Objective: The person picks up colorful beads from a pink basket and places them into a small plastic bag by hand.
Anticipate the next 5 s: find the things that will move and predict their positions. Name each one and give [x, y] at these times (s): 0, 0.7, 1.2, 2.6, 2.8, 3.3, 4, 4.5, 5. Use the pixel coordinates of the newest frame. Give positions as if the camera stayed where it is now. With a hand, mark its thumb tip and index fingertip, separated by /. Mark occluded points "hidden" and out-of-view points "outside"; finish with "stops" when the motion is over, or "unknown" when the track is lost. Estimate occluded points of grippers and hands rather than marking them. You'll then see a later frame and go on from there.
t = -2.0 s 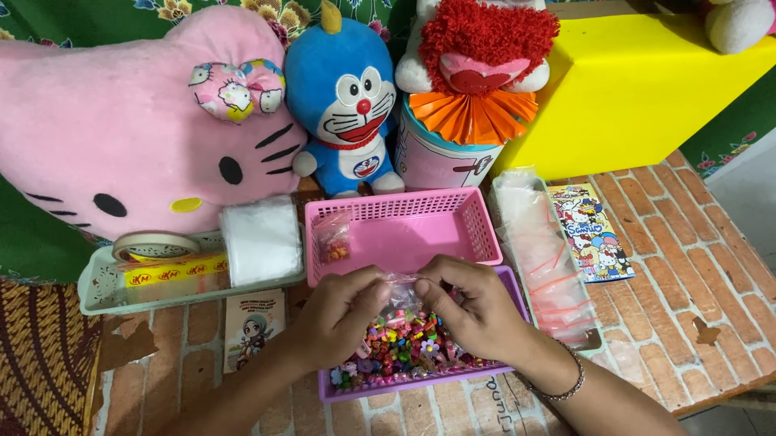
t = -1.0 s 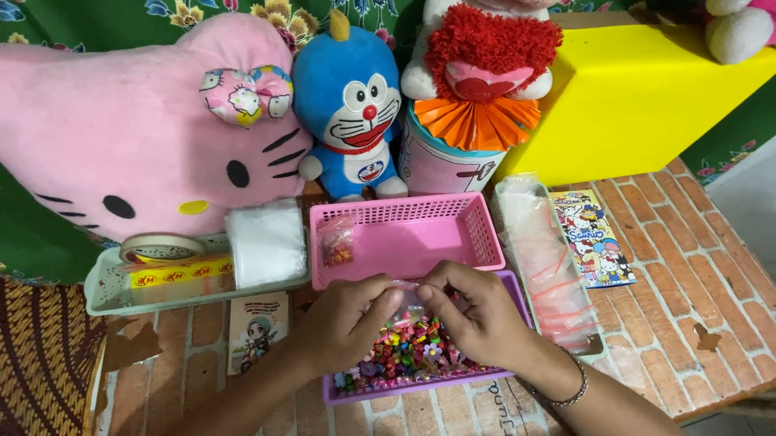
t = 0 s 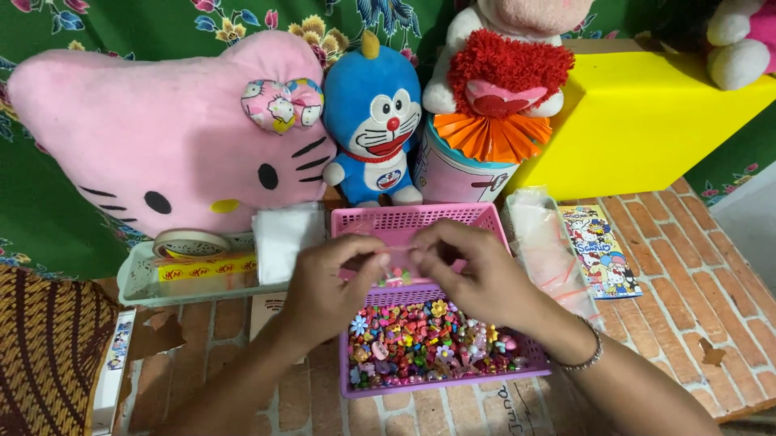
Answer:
small zip bag with pink and green beads: [396, 266] [356, 252] [358, 247] [359, 248] [358, 247] [361, 243] [350, 243] [362, 252] [379, 265]
left hand: [385, 254]/[391, 254] [352, 239]/[354, 236] [345, 241]/[345, 246] [356, 251]/[364, 252] [356, 252]/[366, 248] [369, 274]/[368, 261] [371, 277]/[365, 266] [405, 270]/[409, 249] [473, 264]/[479, 232]
right hand: [412, 262]/[405, 254] [365, 249]/[369, 252] [370, 246]/[366, 253] [366, 275]/[357, 279] [369, 274]/[359, 279] [372, 262]/[355, 270] [370, 261]/[353, 270] [400, 251]/[400, 252] [497, 233]/[489, 226]

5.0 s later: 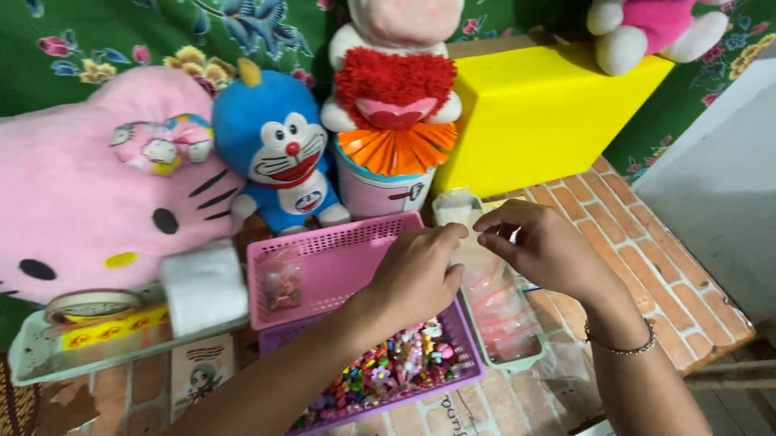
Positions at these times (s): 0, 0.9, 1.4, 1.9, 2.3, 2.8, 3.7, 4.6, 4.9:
small clear zip bag: hidden [487, 274] [440, 279] [426, 294] [416, 299] [415, 301] [387, 306] [386, 297] [381, 291]
left hand: [458, 270]/[464, 240] [466, 273]/[483, 246] [430, 276]/[429, 287] [430, 303]/[432, 299] [428, 311]/[421, 295] [408, 290]/[409, 307] [384, 297]/[377, 320] [382, 291]/[383, 302] [376, 286]/[380, 303]
right hand: [482, 241]/[475, 234] [494, 234]/[495, 235] [458, 296]/[449, 270] [441, 297]/[439, 299] [431, 309]/[429, 305] [448, 313]/[446, 327] [408, 328]/[391, 337] [391, 342]/[393, 326] [409, 329]/[396, 301]

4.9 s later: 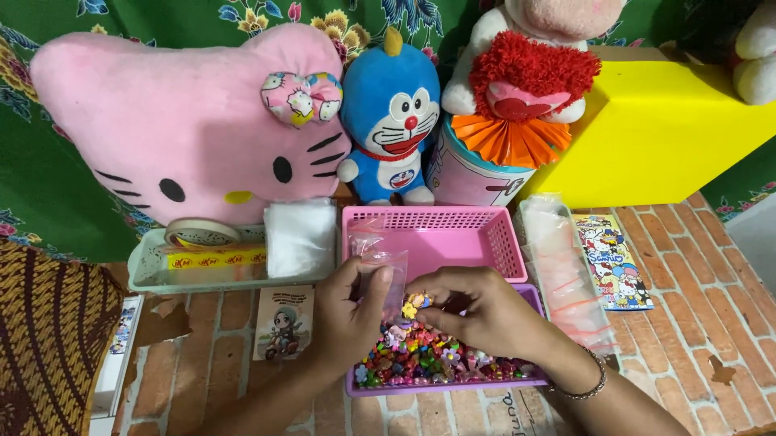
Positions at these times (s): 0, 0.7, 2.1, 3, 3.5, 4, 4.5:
small clear zip bag: [389, 281] [397, 283] [403, 291] [405, 291] [408, 293] [412, 299] [416, 300]
yellow-orange charm bead: [418, 299] [427, 295] [434, 293] [433, 291] [436, 298] [441, 291] [444, 280]
left hand: [385, 275]/[388, 293] [395, 278]/[396, 294] [407, 282]/[403, 299] [407, 283]/[406, 297] [409, 285]/[399, 312] [415, 292]/[407, 311] [417, 292]/[417, 302]
right hand: [418, 320]/[405, 292] [424, 318]/[420, 289] [433, 308]/[426, 283] [426, 306]/[420, 283] [422, 321]/[436, 297] [429, 310]/[443, 294] [442, 292]/[447, 286]

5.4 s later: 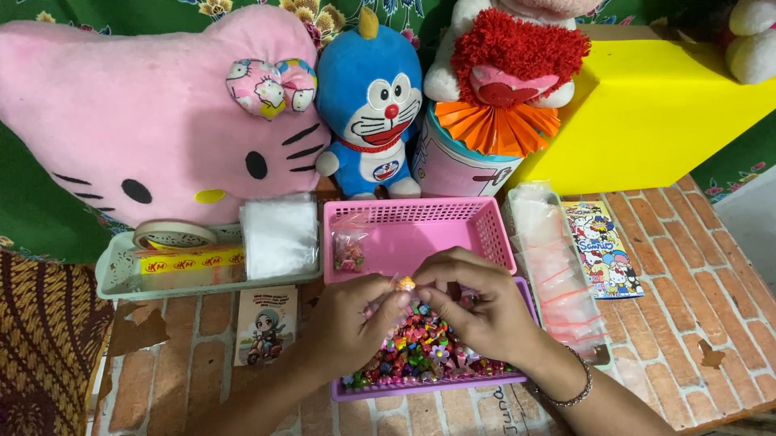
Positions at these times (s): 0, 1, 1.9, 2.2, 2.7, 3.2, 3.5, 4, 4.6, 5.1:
small clear zip bag: [401, 304] [401, 298] [402, 294] [393, 284] stops
yellow-orange charm bead: [406, 285] [399, 305] [402, 312] [385, 305] stops
left hand: [407, 299]/[407, 308] [396, 292]/[416, 280] [402, 295]/[409, 301] [380, 278]/[385, 296] [379, 277]/[390, 296] [376, 277]/[379, 298] [381, 277]/[387, 293] [382, 279]/[389, 296] [384, 278]/[391, 293] [378, 277]/[389, 287]
right hand: [417, 293]/[411, 282] [418, 291]/[411, 282] [421, 293]/[425, 257] [417, 288]/[411, 293] [411, 331]/[394, 324] [403, 328]/[395, 318] [418, 346]/[383, 321] [395, 354]/[373, 332] [387, 351]/[388, 346] [388, 347]/[397, 340]

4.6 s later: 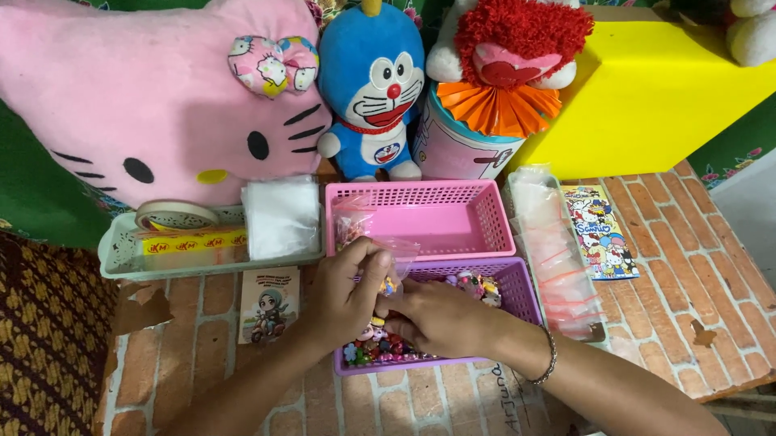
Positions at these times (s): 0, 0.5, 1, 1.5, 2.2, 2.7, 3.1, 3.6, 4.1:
right hand: [388, 329]/[389, 325] [390, 326]/[398, 319] [397, 318]/[379, 306] [394, 332]/[397, 308] [394, 335]/[387, 301] [396, 335]/[386, 307] [412, 325]/[415, 327] [417, 295]/[398, 278] [412, 293]/[403, 285]

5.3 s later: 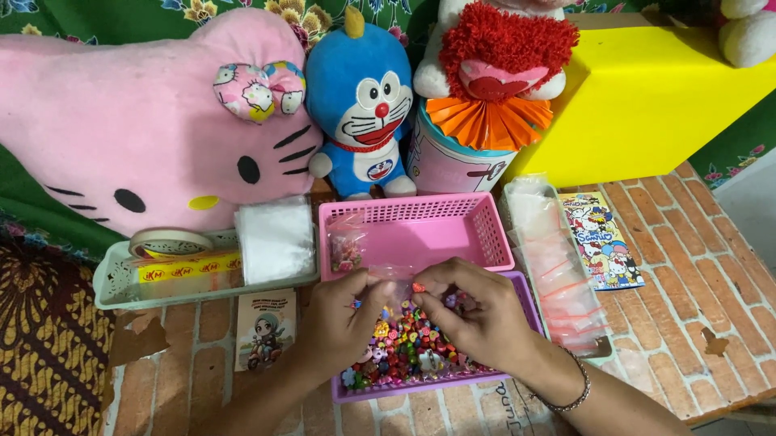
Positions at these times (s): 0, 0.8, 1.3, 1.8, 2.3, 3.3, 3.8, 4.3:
small clear zip bag: [390, 291] [392, 293] [392, 294] [396, 294] [397, 295] [396, 293] [396, 294] [405, 301]
left hand: [390, 287]/[398, 303] [389, 288]/[389, 313] [389, 287]/[393, 313] [390, 290]/[381, 317] [391, 289]/[389, 313] [391, 290]/[383, 316] [393, 293]/[388, 317] [407, 302]/[405, 313]
right hand: [417, 298]/[417, 285] [413, 303]/[425, 292] [423, 293]/[417, 281] [417, 300]/[417, 290] [417, 300]/[419, 288] [417, 299]/[423, 288] [433, 287]/[435, 285] [427, 289]/[419, 284]

